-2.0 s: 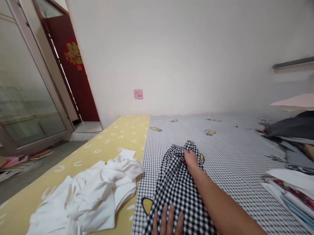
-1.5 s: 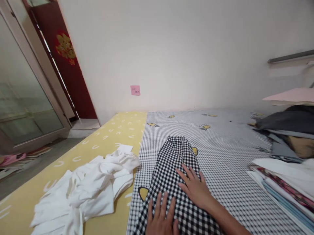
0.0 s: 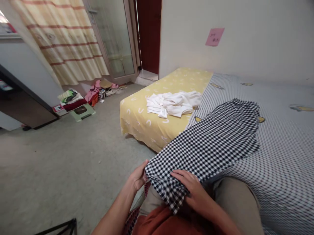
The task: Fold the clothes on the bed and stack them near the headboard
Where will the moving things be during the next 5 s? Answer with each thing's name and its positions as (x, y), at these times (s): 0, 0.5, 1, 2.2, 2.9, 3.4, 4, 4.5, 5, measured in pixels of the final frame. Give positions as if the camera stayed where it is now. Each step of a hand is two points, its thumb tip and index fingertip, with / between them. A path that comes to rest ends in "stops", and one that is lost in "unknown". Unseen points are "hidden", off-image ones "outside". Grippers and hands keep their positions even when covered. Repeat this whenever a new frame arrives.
black-and-white checkered pants: (209, 144) (211, 145) (211, 145) (199, 146) (223, 138) (220, 136) (216, 132) (214, 133) (217, 131)
left hand: (150, 161)/(151, 163) (154, 162)/(157, 162) (146, 157)/(153, 162) (149, 164)/(146, 165) (189, 136)/(187, 138) (179, 124)/(173, 123) (198, 155)/(195, 157) (195, 150)/(191, 152) (195, 147)/(193, 147)
right hand: (187, 194)/(171, 176) (174, 191)/(168, 191) (181, 192)/(180, 195) (179, 182)/(174, 174) (201, 145)/(188, 140) (227, 152)/(213, 145) (236, 123)/(236, 122) (242, 133)/(240, 132) (241, 113)/(243, 106)

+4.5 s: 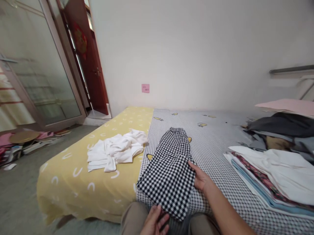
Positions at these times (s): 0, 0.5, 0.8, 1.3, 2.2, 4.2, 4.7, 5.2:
black-and-white checkered pants: (169, 170) (169, 168) (171, 172) (168, 172) (171, 169) (179, 182) (176, 170) (178, 166)
left hand: (158, 204)/(158, 205) (157, 198)/(158, 196) (159, 198)/(158, 196) (159, 200)/(161, 199) (144, 188)/(151, 187) (146, 181)/(144, 191) (156, 140)/(157, 138) (178, 175)/(178, 167)
right hand: (186, 161)/(185, 160) (176, 148)/(176, 140) (183, 159)/(184, 156) (167, 160)/(164, 156) (193, 202)/(177, 188) (206, 204)/(199, 200) (189, 149)/(190, 150) (194, 149)/(195, 146)

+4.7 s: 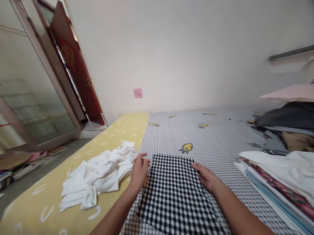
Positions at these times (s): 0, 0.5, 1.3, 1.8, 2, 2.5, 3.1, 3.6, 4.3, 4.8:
black-and-white checkered pants: (176, 193) (178, 187) (175, 185) stops
left hand: (146, 159)/(147, 156) (178, 203)/(178, 190) (175, 204)/(178, 189) (177, 203)/(177, 188) (180, 204)/(178, 188) (152, 197)/(150, 183) (173, 171)/(171, 161) (168, 160)/(165, 153) (147, 210)/(147, 190) outside/(188, 208)
right hand: (189, 163)/(190, 164) (196, 163)/(196, 157) (175, 157)/(173, 152) (184, 176)/(181, 158) (179, 206)/(178, 189) (179, 205)/(179, 189) (178, 206)/(176, 189) (179, 205)/(178, 189) (196, 210)/(190, 196) outside

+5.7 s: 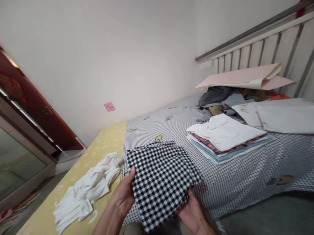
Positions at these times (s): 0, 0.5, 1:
black-and-white checkered pants: (162, 181) (160, 200) (155, 176)
left hand: (136, 168)/(140, 167) (137, 202)/(142, 205) (132, 181)/(130, 175)
right hand: (185, 185)/(173, 187) (183, 190)/(177, 192) (164, 159)/(167, 155)

